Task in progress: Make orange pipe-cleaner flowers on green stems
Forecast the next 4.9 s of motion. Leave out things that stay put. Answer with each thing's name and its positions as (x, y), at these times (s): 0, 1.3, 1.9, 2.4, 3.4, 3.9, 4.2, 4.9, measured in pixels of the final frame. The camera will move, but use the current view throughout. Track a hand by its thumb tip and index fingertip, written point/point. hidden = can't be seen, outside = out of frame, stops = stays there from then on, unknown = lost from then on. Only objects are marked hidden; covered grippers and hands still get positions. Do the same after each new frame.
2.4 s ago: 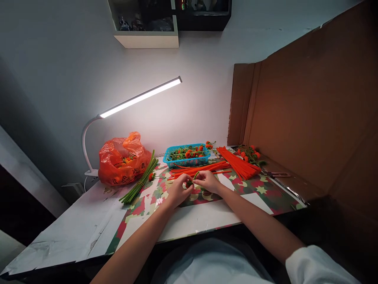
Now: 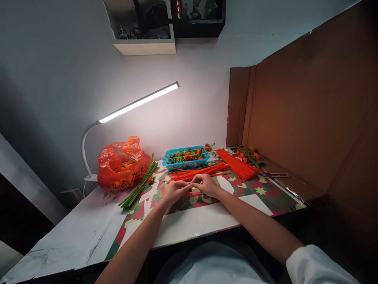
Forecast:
left hand: (192, 187)/(192, 191) (194, 187)/(191, 188) (193, 185)/(194, 191) (194, 186)/(192, 187) (194, 187)/(192, 189) (193, 186)/(194, 185) (190, 181)/(193, 185) (191, 187)/(191, 182)
right hand: (189, 185)/(191, 187) (194, 183)/(195, 186) (191, 182)/(192, 185) (193, 183)/(192, 185) (193, 183)/(195, 184) (194, 180)/(195, 183) stops

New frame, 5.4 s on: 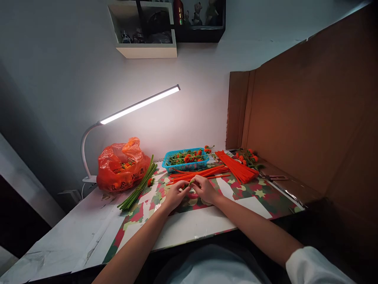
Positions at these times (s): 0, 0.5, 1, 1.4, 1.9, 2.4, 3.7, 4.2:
left hand: (191, 187)/(191, 187) (191, 188)/(192, 190) (191, 187)/(188, 191) (192, 187)/(191, 191) (192, 188)/(191, 194) (193, 191)/(193, 196) (191, 185)/(192, 193) (191, 186)/(190, 189)

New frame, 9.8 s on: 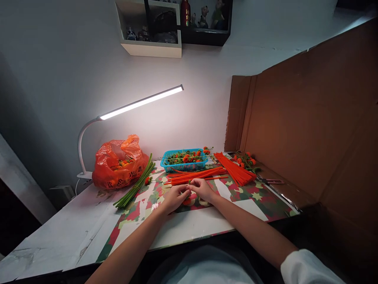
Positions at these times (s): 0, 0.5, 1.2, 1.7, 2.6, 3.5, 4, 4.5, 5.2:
left hand: (191, 191)/(192, 195) (192, 191)/(192, 197) (191, 194)/(191, 199) (190, 188)/(191, 196) (190, 188)/(189, 193) (189, 190)/(188, 195) (190, 185)/(189, 190) (191, 188)/(190, 187) (191, 188)/(189, 191)

